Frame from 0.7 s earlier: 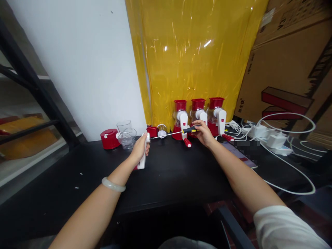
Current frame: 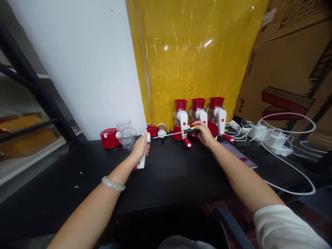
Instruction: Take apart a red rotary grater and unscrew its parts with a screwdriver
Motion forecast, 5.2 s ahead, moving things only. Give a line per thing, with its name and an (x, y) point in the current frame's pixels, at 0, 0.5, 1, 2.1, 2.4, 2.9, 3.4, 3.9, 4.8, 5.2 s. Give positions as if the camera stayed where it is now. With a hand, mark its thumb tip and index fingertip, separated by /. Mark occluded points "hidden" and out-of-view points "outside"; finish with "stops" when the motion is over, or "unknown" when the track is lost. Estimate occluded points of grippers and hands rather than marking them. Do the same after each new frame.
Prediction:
right hand: (194, 126)/(194, 125) (193, 125)/(194, 124) (192, 122)/(193, 127) (198, 119)/(194, 126) (192, 124)/(194, 125) (191, 124)/(193, 127) (192, 122)/(193, 127) (197, 122)/(196, 122) (195, 123)/(195, 124) (194, 122)/(194, 129)

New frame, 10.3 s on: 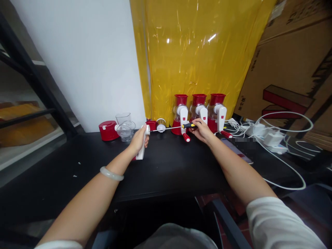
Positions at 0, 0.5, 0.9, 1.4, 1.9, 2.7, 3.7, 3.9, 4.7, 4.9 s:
small metal screw: hidden hidden hidden hidden hidden (155, 137) (156, 139) (156, 141) (154, 150) (154, 152)
left hand: (147, 123)/(147, 134) (149, 124)/(149, 135) (147, 123)/(150, 136) (146, 122)/(150, 136) (147, 122)/(149, 135) (155, 140)/(152, 131) (158, 143)/(154, 135) (157, 143)/(154, 134) (154, 147)/(154, 142) (155, 147)/(153, 141)

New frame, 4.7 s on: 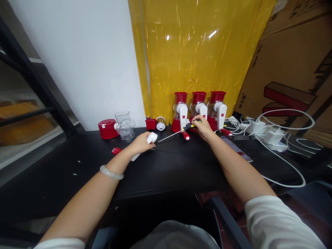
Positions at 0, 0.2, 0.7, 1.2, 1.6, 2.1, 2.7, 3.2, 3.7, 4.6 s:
white crank handle with red grip: (141, 147) (140, 147) (140, 134) (142, 130) (140, 130) (140, 130) (139, 131) (139, 130) (142, 132) (144, 143)
black and yellow screwdriver: (183, 129) (183, 129) (180, 121) (179, 123) (179, 124) (179, 123) (179, 123) (179, 124) stops
left hand: (154, 146)/(153, 140) (154, 145)/(153, 139) (148, 123)/(142, 122) (152, 129)/(144, 123) (154, 128)/(142, 124) (152, 129)/(141, 123) (151, 128)/(141, 124) (148, 127)/(140, 123) (150, 130)/(144, 126) (154, 132)/(148, 129)
right hand: (192, 122)/(194, 120) (192, 122)/(194, 120) (196, 115)/(200, 116) (194, 117)/(198, 116) (193, 117)/(196, 116) (194, 118)/(197, 116) (193, 116)/(196, 116) (194, 113)/(194, 120) (194, 113)/(196, 120) (194, 116)/(195, 120)

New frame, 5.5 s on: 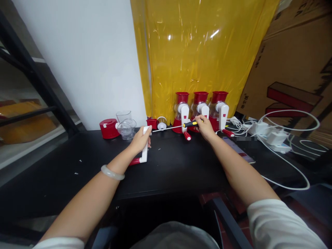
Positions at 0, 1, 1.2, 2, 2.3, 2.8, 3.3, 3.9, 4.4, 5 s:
white crank handle with red grip: (145, 147) (145, 147) (144, 147) (142, 146) (142, 146) (142, 145) (140, 142) (140, 138) (141, 144) (140, 145)
left hand: (153, 126)/(150, 132) (152, 125)/(150, 131) (152, 125)/(150, 131) (150, 125)/(147, 131) (151, 126)/(147, 132) (149, 125)/(146, 131) (148, 126)/(145, 129) (149, 127)/(146, 127) (149, 126)/(147, 131) (149, 125)/(147, 132)
right hand: (194, 116)/(195, 121) (194, 117)/(195, 119) (193, 117)/(195, 118) (196, 113)/(193, 122) (192, 115)/(193, 123) (192, 117)/(193, 121) (192, 115)/(191, 124) (192, 124)/(191, 131) (194, 118)/(195, 127) (192, 119)/(193, 125)

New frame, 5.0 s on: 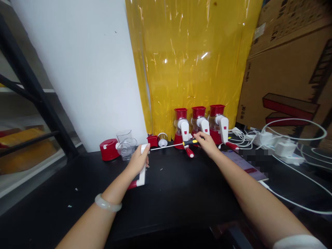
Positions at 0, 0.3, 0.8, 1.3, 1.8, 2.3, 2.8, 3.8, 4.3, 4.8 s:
white crank handle with red grip: (142, 167) (144, 159) (143, 160) (145, 169) (138, 160) (142, 160) (146, 170) (141, 160) (143, 168) (143, 161)
black and yellow screwdriver: (181, 144) (185, 149) (183, 148) (182, 147) (188, 152) (187, 149) stops
left hand: (151, 144)/(149, 150) (153, 149)/(149, 147) (152, 148)/(149, 148) (151, 144)/(151, 151) (158, 157)/(152, 148) (155, 152)/(150, 147) (154, 145)/(153, 153) (154, 153)/(151, 148) (153, 146)/(151, 152) (152, 148)/(149, 148)
right hand: (193, 135)/(196, 141) (192, 136)/(196, 148) (196, 137)/(197, 148) (201, 137)/(200, 145) (199, 135)/(196, 147) (200, 136)/(197, 145) (202, 134)/(200, 143) (197, 136)/(200, 148) (199, 135)/(200, 145) (195, 139)/(197, 147)

